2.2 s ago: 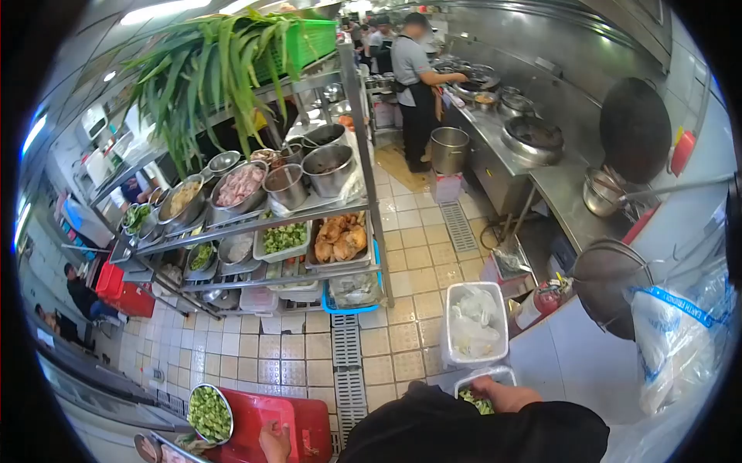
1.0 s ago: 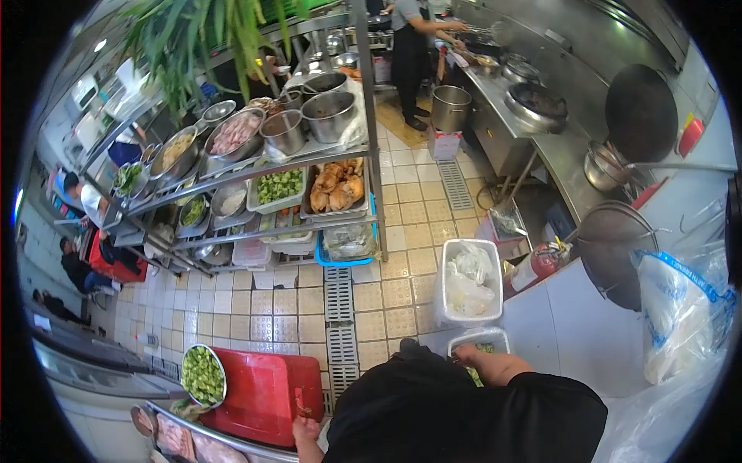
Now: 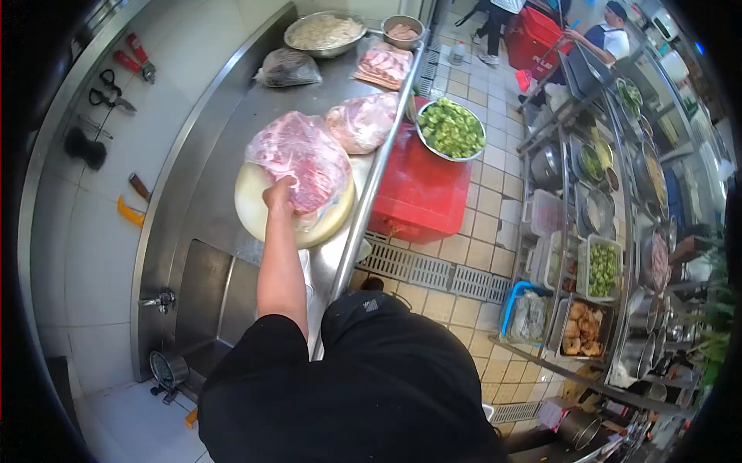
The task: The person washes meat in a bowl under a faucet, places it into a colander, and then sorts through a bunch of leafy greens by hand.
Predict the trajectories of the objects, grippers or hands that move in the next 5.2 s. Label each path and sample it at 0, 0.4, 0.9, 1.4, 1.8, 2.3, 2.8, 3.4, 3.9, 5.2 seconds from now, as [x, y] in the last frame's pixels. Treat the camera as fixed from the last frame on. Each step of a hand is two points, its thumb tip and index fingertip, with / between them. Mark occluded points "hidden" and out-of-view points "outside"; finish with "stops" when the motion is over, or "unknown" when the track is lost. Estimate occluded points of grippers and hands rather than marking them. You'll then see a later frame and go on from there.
large skin-on pork chunk: [299, 160] [304, 126] [288, 105] [288, 105] [288, 105] [288, 105] [288, 105] [288, 105] hidden [253, 66]
clear plastic bag: [297, 156] [300, 128] [280, 111] [280, 111] [280, 111] [280, 111] [280, 111] [280, 111] hidden [262, 102]
left hand: [294, 180]/[288, 182] [280, 107]/[281, 102] [245, 124]/[244, 126] [216, 176]/[214, 172] [212, 305]/[208, 295] unknown
right hand: [457, 400]/[456, 402] [499, 366]/[497, 367] [478, 373]/[478, 376] [528, 270]/[527, 274] [494, 235]/[496, 238] [446, 179]/[447, 182] [332, 104]/[331, 102] [332, 120]/[331, 119] unknown

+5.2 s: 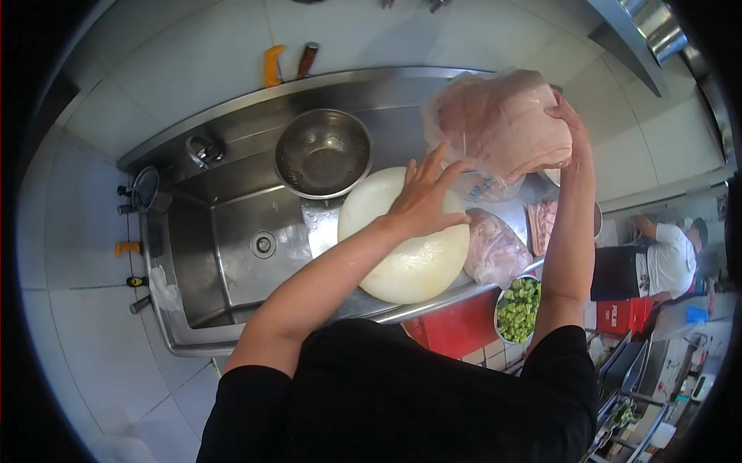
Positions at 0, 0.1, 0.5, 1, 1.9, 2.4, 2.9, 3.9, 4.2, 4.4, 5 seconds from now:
large skin-on pork chunk: [506, 123] [490, 112] [402, 93] [323, 126] [333, 137] [324, 137] [316, 145] [316, 145] [316, 145] [316, 145] [316, 155]
clear plastic bag: [470, 145] [443, 133] [265, 132] [183, 175] [150, 348] [180, 399] [208, 444] [269, 439] [271, 435] [271, 435] hidden
left hand: [456, 212]/[461, 167] [437, 197]/[441, 170] [216, 168]/[216, 160] [137, 218]/[134, 215] [132, 372]/[128, 365] [167, 427]/[161, 420] outside [272, 430]/[268, 437] [215, 406]/[208, 405] [176, 320]/[170, 315] [206, 148]/[208, 147]
right hand: [550, 109]/[537, 89] [542, 90]/[528, 72] [451, 48]/[434, 43] [351, 66]/[318, 47] [339, 104]/[336, 107] [323, 151]/[323, 129] [369, 142]/[385, 121] [522, 216]/[535, 210] [510, 229]/[520, 223] [431, 208]/[437, 195] [320, 195]/[320, 191]

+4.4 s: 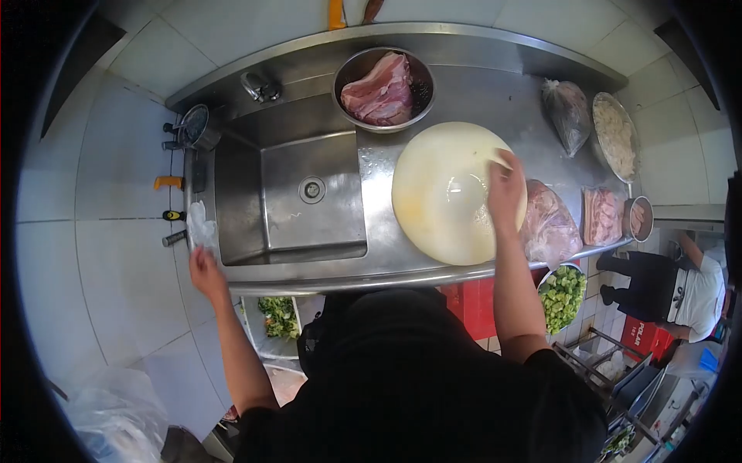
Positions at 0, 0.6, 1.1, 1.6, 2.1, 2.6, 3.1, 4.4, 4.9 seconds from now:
large skin-on pork chunk: [379, 89] [378, 100] [301, 168] [323, 172] stops
small steel colander: [384, 89] [383, 103] [302, 169] [324, 173] [323, 166] stops
pork belly slab: [603, 216] [603, 216] [603, 216] [603, 216] [603, 216] [603, 216] [603, 216] [607, 203] [491, 184]
clear plastic bag with blue print: [603, 214] [603, 214] [603, 214] [603, 214] [603, 214] [603, 214] [603, 214] [606, 201] [499, 175]
left hand: [209, 253]/[203, 248] [261, 89]/[264, 89] [257, 89]/[263, 92] [261, 85]/[264, 90] [285, 131]/[295, 136] [331, 132]/[335, 136] [310, 169]/[314, 166] [307, 163]/[309, 157] [461, 155]/[483, 175]
right hand: [494, 166]/[501, 154] [379, 139]/[379, 136] [316, 195]/[315, 197] [329, 193]/[333, 194] [330, 155]/[336, 155] [259, 149]/[262, 155] [353, 171]/[353, 163] [626, 216]/[625, 204] [529, 209]/[530, 206]

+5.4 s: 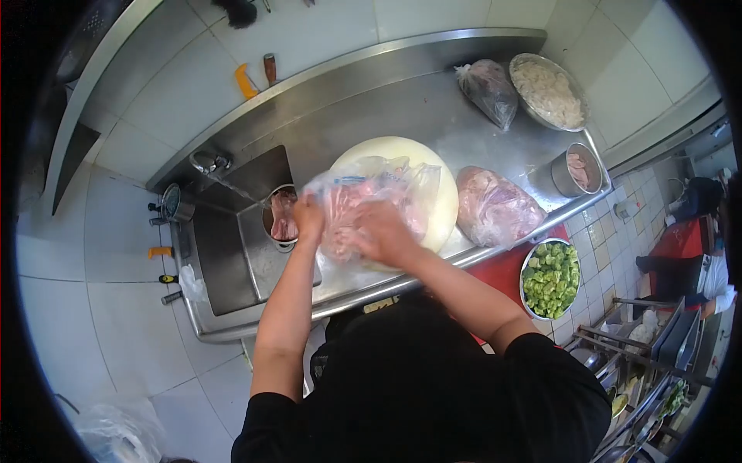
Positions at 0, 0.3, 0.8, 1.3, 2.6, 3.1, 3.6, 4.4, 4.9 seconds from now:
pork belly slab: [369, 212] [365, 211] [344, 188] [334, 209] [288, 190] [294, 207] [283, 215] stops
clear plastic bag with blue print: [373, 199] [336, 161] [331, 143] [281, 191] [219, 274] [211, 287] [196, 239] [222, 369] [280, 425]
left hand: [308, 190]/[315, 199] [280, 154]/[297, 154] [271, 114]/[294, 112] [237, 196]/[253, 185] [190, 281]/[199, 273] [187, 294]/[198, 289] [175, 252]/[188, 242] [224, 385]/[229, 386] [281, 423]/[286, 435]
right hand: [362, 230]/[363, 222] [407, 201]/[413, 192] [374, 190]/[384, 153] [362, 213]/[371, 192] [268, 184]/[279, 179] [274, 217]/[278, 205] [255, 198]/[257, 198] [221, 293]/[223, 292] [268, 201]/[267, 206]

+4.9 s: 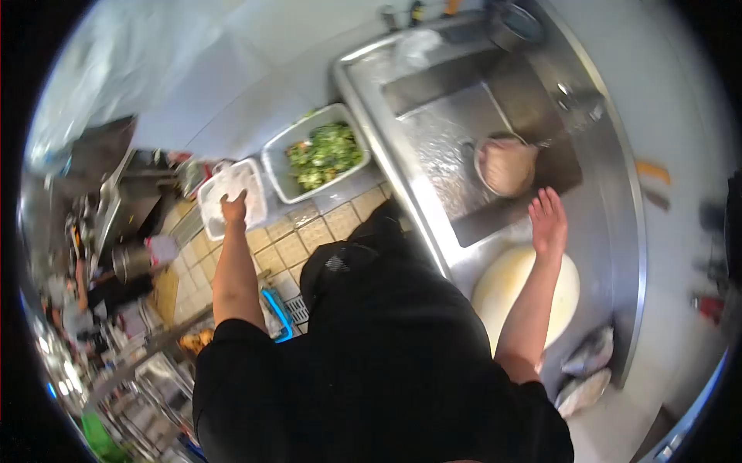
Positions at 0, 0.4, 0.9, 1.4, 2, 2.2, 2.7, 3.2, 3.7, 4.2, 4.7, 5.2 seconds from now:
left hand: [245, 189]/[229, 194] [306, 132]/[302, 127] [524, 134]/[523, 136] [543, 161]/[547, 158] [477, 119]/[470, 121] [485, 130]/[478, 133] [466, 99]/[464, 100] [461, 96]/[461, 98] unknown
right hand: [559, 198]/[549, 188] [580, 150]/[574, 144] [574, 106]/[561, 112] [561, 121]/[556, 119] [545, 321]/[551, 335] [557, 268]/[566, 285] [561, 280]/[563, 282] [552, 190]/[552, 187] [584, 128]/[573, 130] [560, 323]/[558, 318] [597, 369]/[598, 364] unknown

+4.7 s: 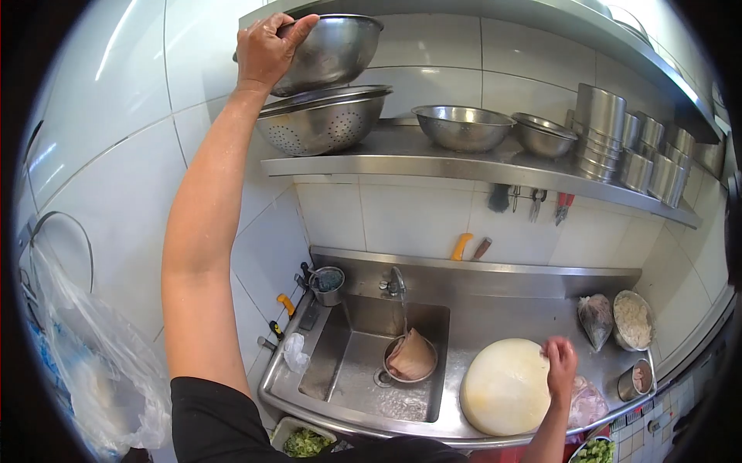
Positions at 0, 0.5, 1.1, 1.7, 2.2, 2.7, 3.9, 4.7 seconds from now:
steel mixing bowl: [315, 51] [211, 72] [185, 87] [300, 45] [305, 78] hidden hidden hidden
medium perforated steel colander: [326, 96] [326, 96] [315, 74] [318, 86] [327, 92] hidden hidden hidden
left hand: [321, 22]/[292, 29] [169, 31]/[159, 56] [143, 69]/[136, 79] [301, 16]/[275, 32] [257, 156]/[258, 153] [270, 331]/[275, 328] [247, 393]/[256, 399] [241, 384]/[261, 399]
right hand: [553, 346]/[551, 344] [297, 95]/[321, 93] [311, 57]/[349, 45] [325, 81]/[350, 57] [331, 85]/[355, 78] [346, 89]/[368, 94] [335, 107]/[356, 99] [347, 75]/[368, 79]

